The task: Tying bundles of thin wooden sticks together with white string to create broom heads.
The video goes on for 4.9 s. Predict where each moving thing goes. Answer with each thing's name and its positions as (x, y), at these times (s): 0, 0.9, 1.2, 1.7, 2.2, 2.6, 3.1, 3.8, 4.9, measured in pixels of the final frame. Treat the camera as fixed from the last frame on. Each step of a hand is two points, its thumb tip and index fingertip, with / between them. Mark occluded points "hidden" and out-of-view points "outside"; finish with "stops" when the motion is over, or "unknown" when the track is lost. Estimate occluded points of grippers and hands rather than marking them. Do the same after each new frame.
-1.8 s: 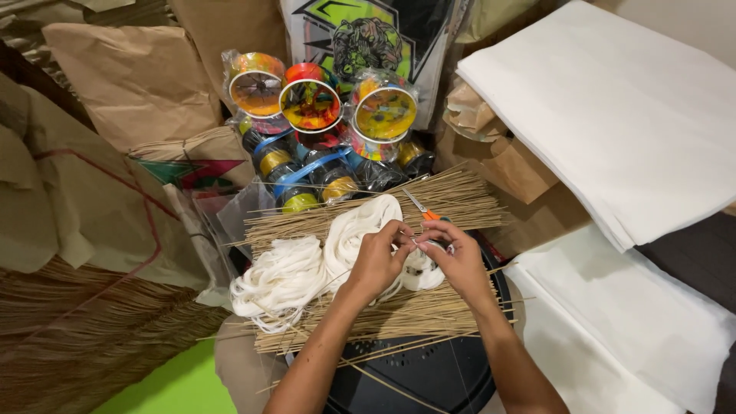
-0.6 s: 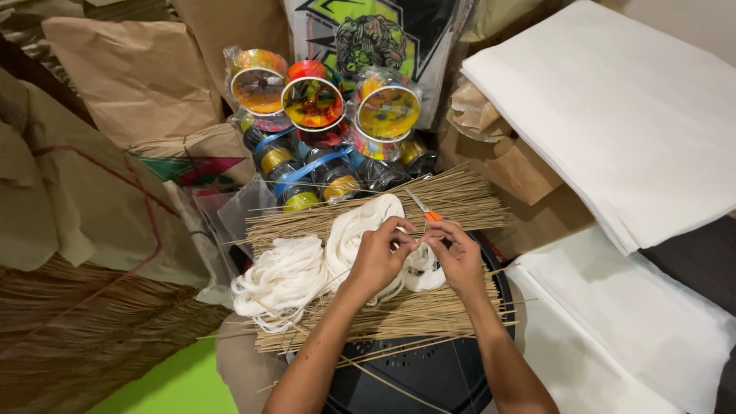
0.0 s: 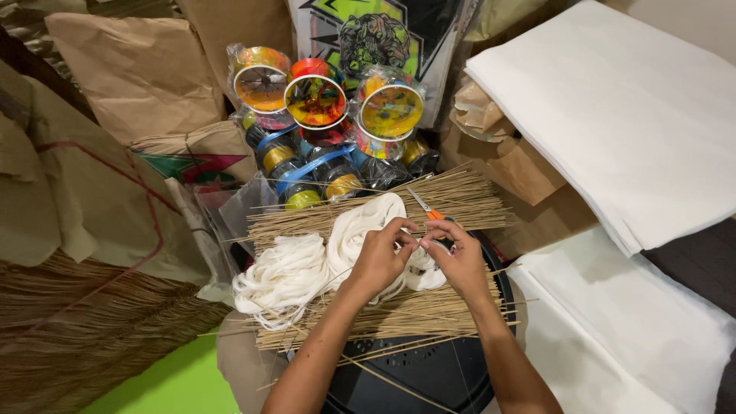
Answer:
right hand: (420, 246)/(424, 226) (431, 241)/(435, 223) (432, 239)/(435, 221) (425, 237)/(429, 218) (431, 247)/(439, 223) (424, 252)/(432, 225) (426, 243)/(423, 215) (431, 245)/(434, 216) (428, 247)/(425, 210)

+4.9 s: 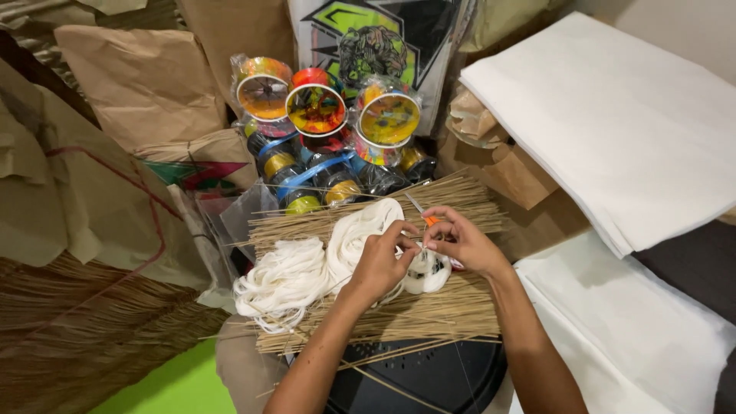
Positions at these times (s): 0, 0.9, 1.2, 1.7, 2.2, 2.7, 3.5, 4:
right hand: (425, 250)/(422, 214) (423, 249)/(416, 218) (425, 248)/(423, 219) (422, 244)/(421, 227) (424, 250)/(430, 228) (424, 246)/(418, 234) (423, 247)/(420, 236) (421, 244)/(419, 241)

